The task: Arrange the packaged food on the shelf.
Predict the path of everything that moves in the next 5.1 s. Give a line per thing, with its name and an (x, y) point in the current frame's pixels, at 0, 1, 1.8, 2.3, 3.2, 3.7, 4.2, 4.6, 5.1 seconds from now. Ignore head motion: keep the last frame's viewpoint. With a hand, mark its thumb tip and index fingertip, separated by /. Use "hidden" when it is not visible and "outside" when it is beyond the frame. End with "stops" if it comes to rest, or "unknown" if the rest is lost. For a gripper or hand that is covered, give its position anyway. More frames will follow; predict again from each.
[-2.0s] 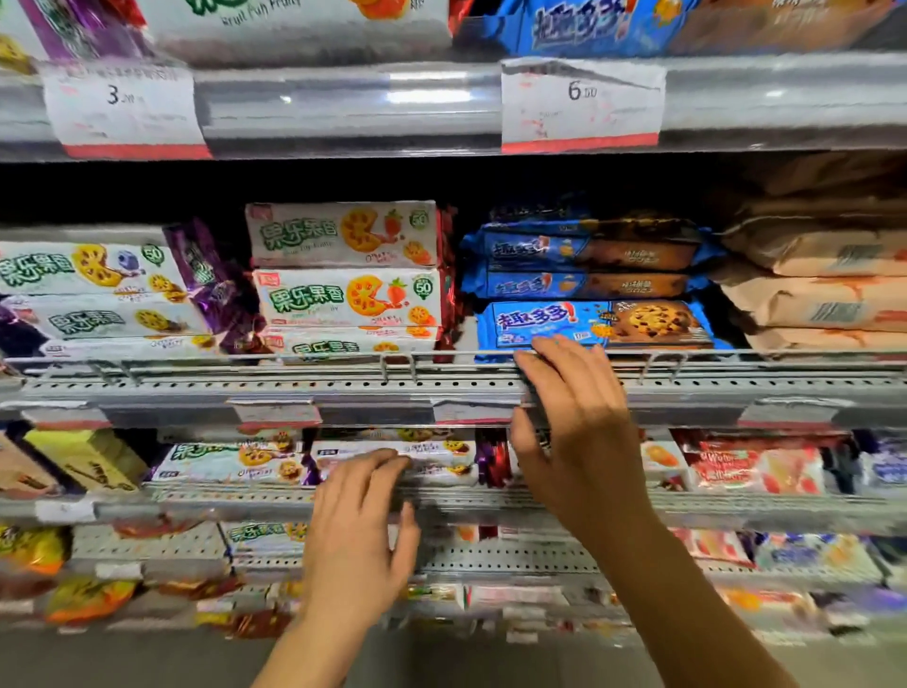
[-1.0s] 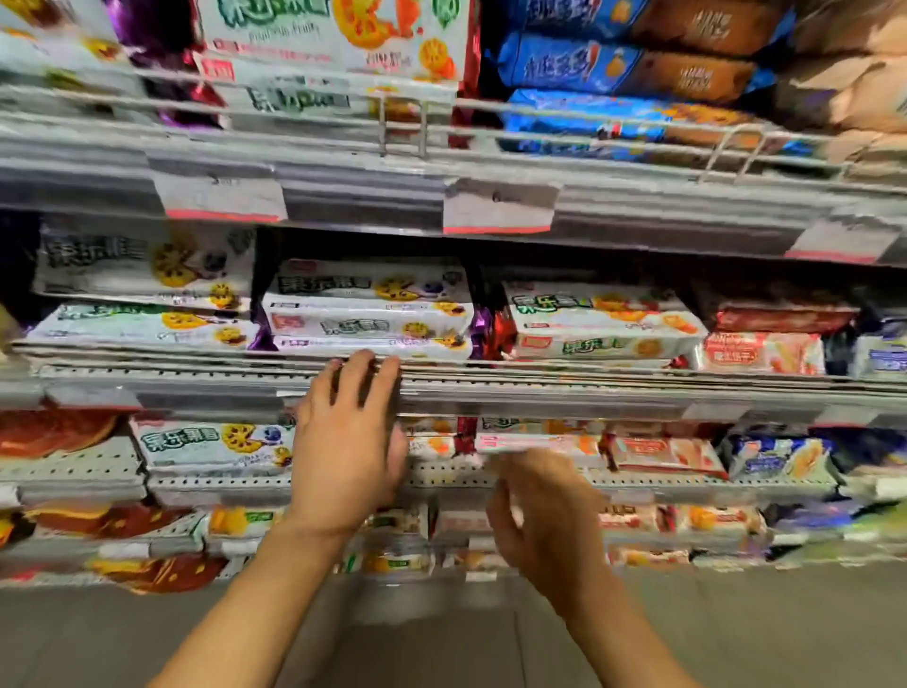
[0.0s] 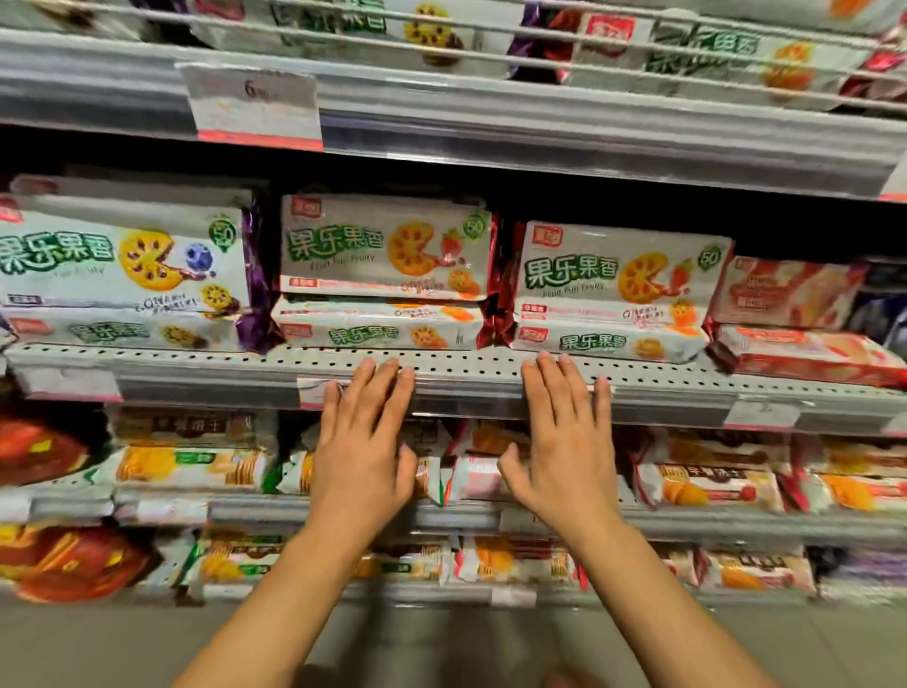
breakfast biscuit pack with red ends: (489, 440) (492, 439) (273, 540) (200, 569) (268, 537) (272, 535) (214, 551) (212, 546) (241, 540)
breakfast biscuit pack with green ends: (191, 427) (191, 427) (191, 427) (167, 436) (410, 416) (506, 436) (445, 465) (445, 465) (437, 454)
left hand: (402, 444)/(404, 372) (409, 447)/(405, 373) (263, 537)/(271, 527) (151, 571)/(154, 560) (218, 537)/(233, 525) (218, 539)/(232, 528) (160, 562)/(179, 542) (167, 551)/(180, 537) (181, 546)/(206, 529)
right hand: (511, 447)/(530, 366) (500, 459)/(514, 432) (281, 577)/(293, 515) (199, 454)/(219, 397) (454, 440)/(462, 408) (528, 460)/(529, 414) (267, 572)/(274, 501) (258, 562)/(264, 509) (430, 461)/(437, 426)

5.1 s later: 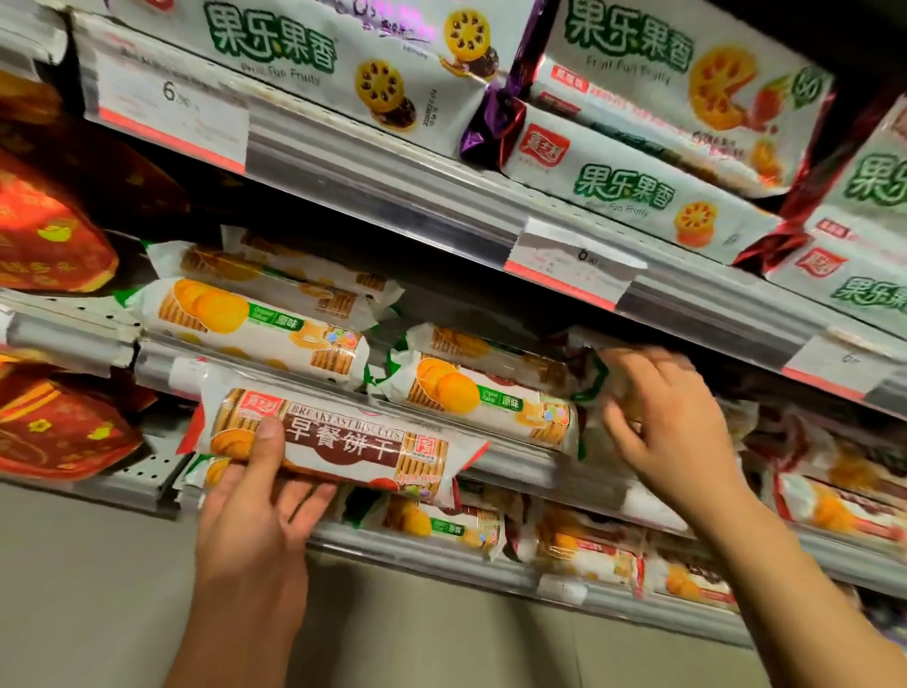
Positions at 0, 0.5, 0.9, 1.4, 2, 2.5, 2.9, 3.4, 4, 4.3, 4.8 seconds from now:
breakfast biscuit pack with red ends: (337, 440) (347, 443) (352, 441) (336, 450) (605, 424) (651, 389) (664, 400) (671, 388) (671, 388) (671, 388) hidden
breakfast biscuit pack with green ends: (638, 390) (635, 362) (354, 281) (313, 280) (313, 280) (313, 280) (313, 280) (313, 280) (313, 280) (313, 280) hidden
left hand: (270, 423)/(280, 414) (278, 424)/(287, 418) (284, 426)/(288, 423) (278, 428)/(272, 423) (486, 475)/(472, 428) (507, 500)/(494, 414) (517, 495)/(508, 415) (628, 321)/(618, 218) (600, 313)/(605, 216) (592, 321)/(587, 232) outside/(776, 54)
right hand: (605, 400)/(608, 360) (637, 392)/(675, 386) (377, 311)/(378, 255) (351, 362)/(344, 336) (644, 472)/(646, 397) (683, 424)/(689, 392) (691, 443)/(701, 417) (763, 385)/(789, 303) (711, 382)/(783, 295) (716, 393)/(768, 310) outside

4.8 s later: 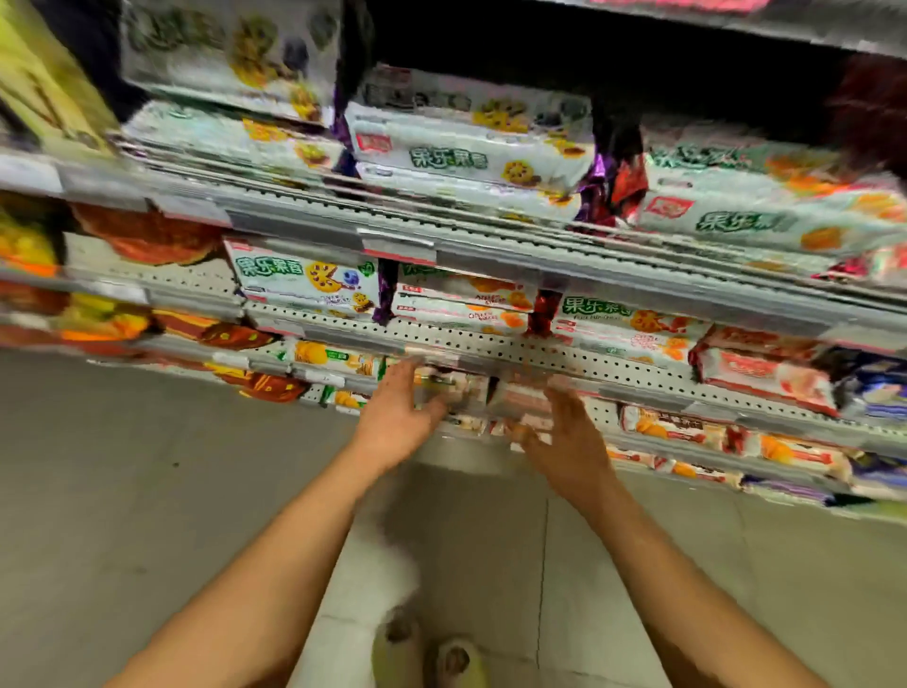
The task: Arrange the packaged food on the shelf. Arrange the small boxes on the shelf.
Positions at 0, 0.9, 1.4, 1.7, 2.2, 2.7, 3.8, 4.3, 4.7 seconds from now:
pale yellow wafer roll box: (43, 92) (43, 92) (43, 92) (43, 92) (43, 92) (43, 92) outside hidden hidden
left hand: (444, 396)/(421, 358) outside outside outside outside outside outside unknown
right hand: (524, 431)/(535, 394) (139, 507)/(230, 418) outside outside outside outside unknown

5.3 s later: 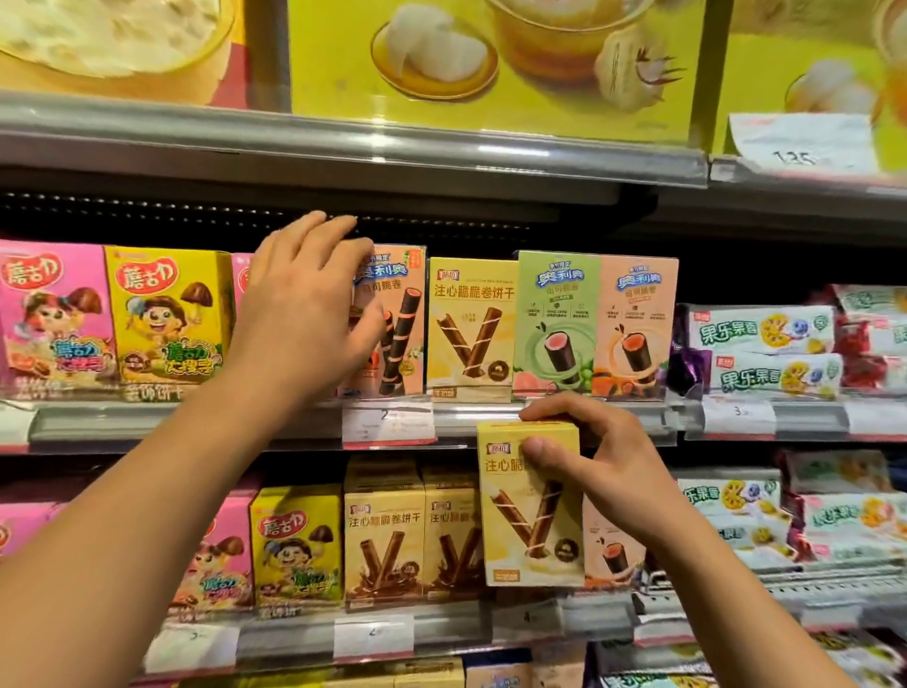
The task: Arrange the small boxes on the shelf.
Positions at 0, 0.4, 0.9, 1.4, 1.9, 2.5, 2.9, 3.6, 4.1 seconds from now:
pale yellow wafer roll box: (531, 504) (532, 502) (532, 496) (429, 341) (379, 311) (381, 327) stops
peach and blue Oreo wafer stick box: (390, 321) (379, 328) (320, 410) (319, 516) (313, 531) (320, 531) (326, 528) (478, 470) (478, 468)
left hand: (381, 300)/(362, 250) (366, 332)/(361, 250) (303, 390)/(295, 359) (309, 505)/(315, 458) (307, 514)/(313, 479) (308, 516)/(314, 486) (321, 511)/(327, 472) (293, 296)/(296, 258) (296, 282)/(288, 246)
right hand: (528, 443)/(527, 419) (530, 443)/(528, 419) (525, 449)/(521, 419) (436, 290)/(425, 241) (362, 271)/(359, 221) (394, 332)/(372, 238) (387, 515)/(379, 452) (498, 454)/(482, 422) (503, 455)/(488, 422)

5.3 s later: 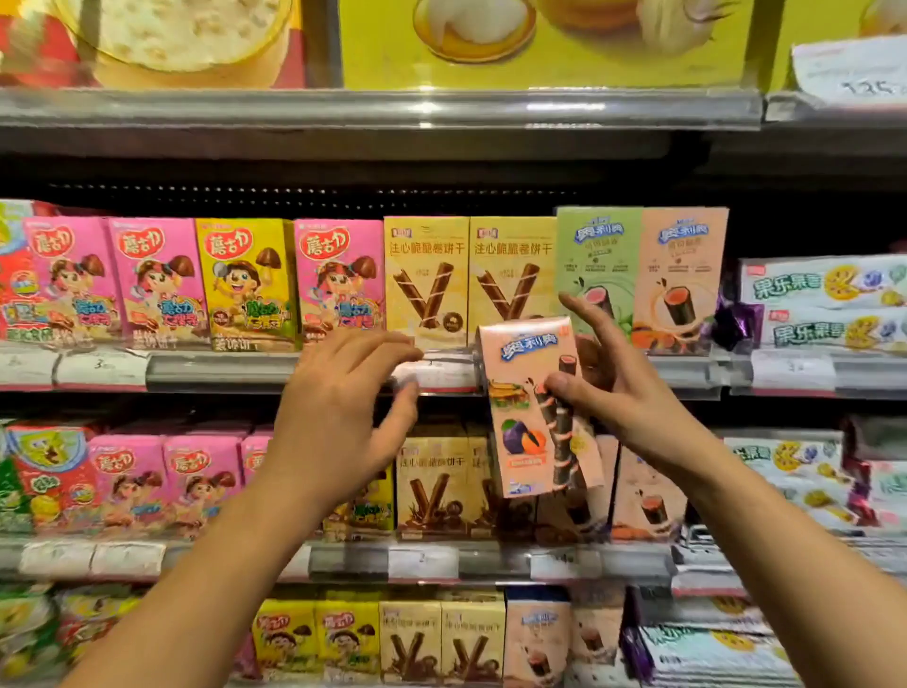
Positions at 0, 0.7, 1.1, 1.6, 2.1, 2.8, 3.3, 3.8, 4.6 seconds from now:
peach and blue Oreo wafer stick box: (539, 407) outside (617, 644) (600, 649) (599, 645) (588, 647) (615, 634) stops
left hand: (410, 384)/(413, 355) (434, 464)/(426, 389) (434, 467)/(427, 390) (435, 470)/(426, 390) (433, 472)/(427, 390) (440, 477)/(430, 393) (398, 616)/(393, 548) (233, 639)/(230, 576) (240, 640)/(232, 565)
right hand: (553, 385)/(559, 307) (644, 663)/(658, 624) (642, 667)/(630, 621) (623, 648)/(614, 605) (624, 635)/(614, 604) (602, 637)/(598, 606) (502, 655)/(499, 574) (477, 649)/(498, 569) (374, 663)/(396, 576)

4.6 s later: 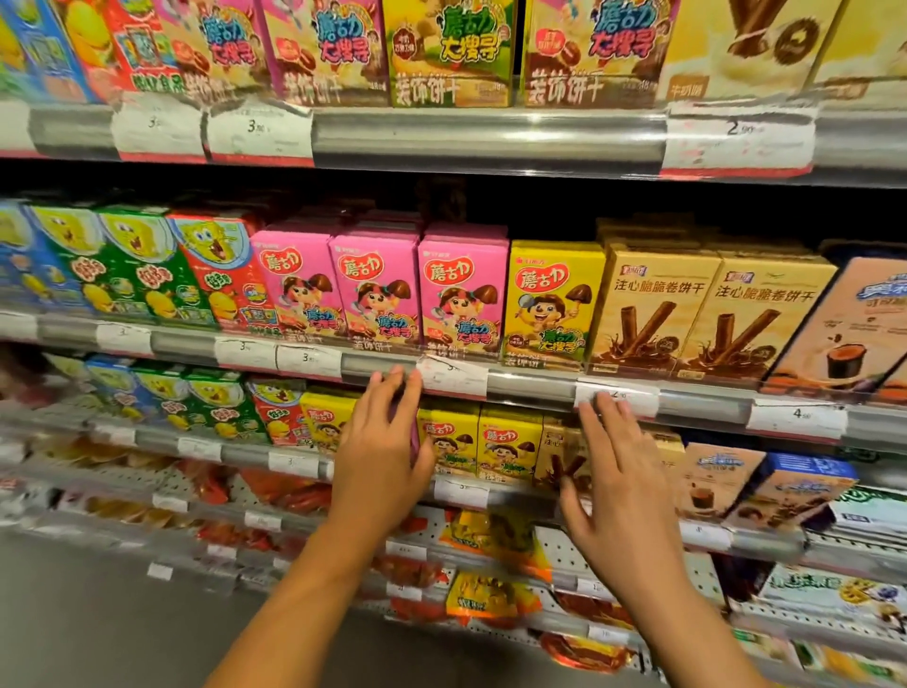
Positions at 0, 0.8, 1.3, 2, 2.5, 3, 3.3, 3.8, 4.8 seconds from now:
yellow chocolate mushroom biscuit box: (326, 420) (326, 420) (330, 433) (245, 273) (257, 219) (259, 237) (248, 241) (205, 234) (223, 316)
yellow chocolate mushroom biscuit box: (451, 45) (451, 45) (451, 45) (451, 45) (451, 45) outside outside (345, 143) (322, 184)
left hand: (425, 440)/(410, 374) (325, 464)/(329, 409) (320, 469)/(321, 425) (225, 249)/(228, 209) (233, 182)/(249, 148) (242, 204)/(262, 164) (236, 206)/(249, 165) (179, 191)/(178, 141) (254, 316)/(227, 141)
right hand: (565, 479)/(590, 405) (432, 452)/(465, 384) (438, 456)/(466, 385) (429, 370)/(438, 345) outside outside outside (280, 16)/outside (201, 277)/(208, 97)

